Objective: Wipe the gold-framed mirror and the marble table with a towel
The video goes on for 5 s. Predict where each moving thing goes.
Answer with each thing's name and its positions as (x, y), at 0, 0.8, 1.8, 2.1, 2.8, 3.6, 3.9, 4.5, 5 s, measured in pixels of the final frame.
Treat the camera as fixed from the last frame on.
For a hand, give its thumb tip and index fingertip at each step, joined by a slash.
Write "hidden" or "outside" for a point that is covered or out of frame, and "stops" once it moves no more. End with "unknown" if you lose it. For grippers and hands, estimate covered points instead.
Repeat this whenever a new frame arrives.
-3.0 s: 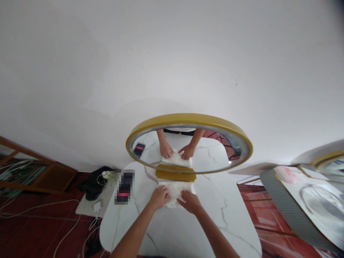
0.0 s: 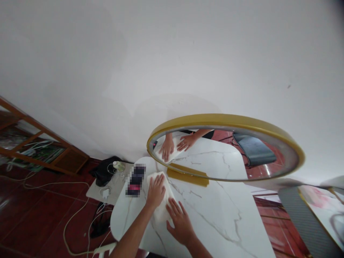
white folded towel: (161, 196) (151, 220) (187, 210) (186, 194) (212, 238) (247, 227) (240, 196) (232, 186) (238, 234)
left hand: (163, 188)/(166, 176) (142, 222)/(141, 207) (179, 211)/(181, 199) (178, 195)/(181, 185) (199, 245)/(198, 228) (237, 231)/(235, 216) (231, 195)/(233, 188) (219, 187)/(221, 179) (227, 241)/(226, 224)
right hand: (171, 222)/(166, 205) (160, 239)/(156, 218) (201, 227)/(192, 207) (196, 207)/(190, 192) outside/(222, 241) (259, 244)/(254, 227) (248, 207)/(243, 195) (238, 196)/(232, 185) (252, 252)/(247, 235)

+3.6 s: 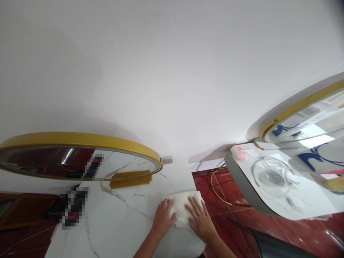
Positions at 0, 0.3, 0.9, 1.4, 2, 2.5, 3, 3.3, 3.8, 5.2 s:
white folded towel: (182, 207) (176, 181) (171, 174) (174, 218) (177, 214) (171, 175) (182, 213) (188, 234) (176, 239) (124, 202)
left hand: (173, 215)/(173, 201) (168, 184)/(171, 175) (159, 180)/(162, 171) (163, 229)/(166, 213) (167, 226)/(168, 215) (161, 179)/(163, 174) (171, 223)/(173, 210) (178, 247)/(179, 227) (162, 257)/(165, 236) (115, 212)/(120, 201)
right hand: (191, 218)/(185, 205) (184, 188)/(180, 178) (175, 181)/(171, 172) (184, 229)/(178, 216) (187, 223)/(180, 211) (177, 181)/(173, 173) (189, 227)/(185, 212) (199, 248)/(192, 231) (186, 253)/(180, 237) (132, 209)/(128, 199)

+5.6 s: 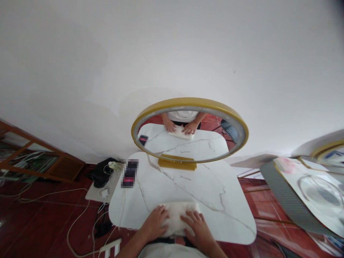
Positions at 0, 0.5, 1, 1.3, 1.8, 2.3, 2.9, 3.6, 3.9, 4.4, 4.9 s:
white folded towel: (177, 219) (163, 204) (148, 183) (147, 173) (147, 175) (149, 181) (147, 174) (165, 205) (149, 205) (152, 212) (189, 220)
left hand: (167, 226)/(169, 217) (151, 204)/(155, 200) (149, 172)/(153, 166) (151, 164)/(155, 159) (150, 167)/(155, 160) (150, 173)/(156, 166) (149, 165)/(154, 158) (153, 206)/(155, 199) (138, 206)/(139, 200) (146, 214)/(146, 202) (182, 228)/(182, 211)
right hand: (186, 230)/(181, 216) (169, 216)/(165, 203) (146, 205)/(148, 189) (143, 191)/(142, 179) (149, 200)/(143, 187) (157, 208)/(147, 196) (151, 197)/(145, 186) (178, 212)/(172, 205) (157, 216)/(154, 205) (156, 222)/(151, 207) (194, 235)/(188, 218)

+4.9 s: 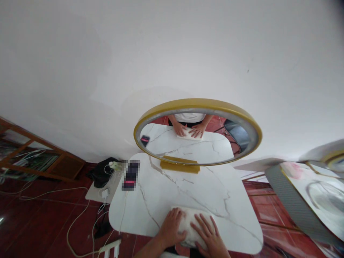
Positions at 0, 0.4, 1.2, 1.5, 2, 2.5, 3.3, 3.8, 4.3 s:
white folded towel: (192, 226) (183, 206) (175, 188) (168, 208) (160, 205) (152, 187) (154, 182) (178, 196) (186, 199)
left hand: (185, 235)/(185, 216) (177, 212)/(178, 198) (168, 188)/(171, 180) (160, 208)/(163, 199) (154, 191)/(158, 185) (154, 169)/(156, 164) (152, 169)/(153, 162) (164, 200)/(166, 191) (162, 186)/(167, 178)
right hand: (197, 243)/(191, 225) (187, 219)/(184, 204) (179, 196)/(175, 184) (174, 225)/(169, 207) (169, 220)/(165, 200) (155, 212)/(150, 196) (159, 203)/(154, 193) (188, 203)/(186, 195) (187, 183)/(200, 178)

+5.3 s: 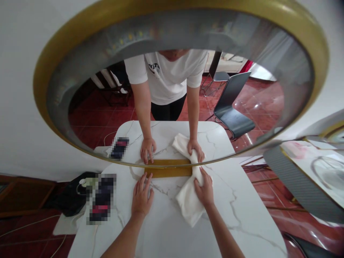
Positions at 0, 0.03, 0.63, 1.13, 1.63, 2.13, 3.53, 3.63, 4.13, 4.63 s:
white folded towel: (192, 197) (192, 197) (195, 206) (191, 205) (189, 199) (188, 206) (172, 206) (181, 204) (182, 205) (163, 208)
right hand: (197, 179)/(200, 168) (197, 178)/(200, 167) (193, 186)/(192, 173) (191, 185)/(190, 172) (194, 181)/(199, 169) (187, 187)/(184, 174) (177, 188)/(178, 175) (185, 187)/(189, 174) (185, 186)/(189, 173) (162, 189)/(163, 173)

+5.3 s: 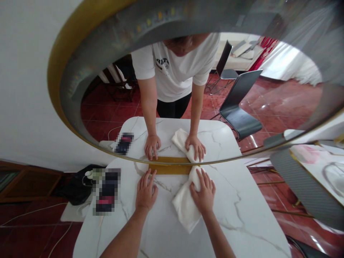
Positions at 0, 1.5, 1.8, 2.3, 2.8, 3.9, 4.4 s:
white folded towel: (189, 201) (188, 197) (185, 212) (180, 207) (174, 205) (167, 213) (178, 198)
right hand: (195, 183)/(199, 170) (194, 180)/(200, 168) (191, 193)/(197, 180) (185, 189)/(189, 176) (180, 188)/(186, 175) (172, 193)/(174, 179) (186, 185)/(193, 176)

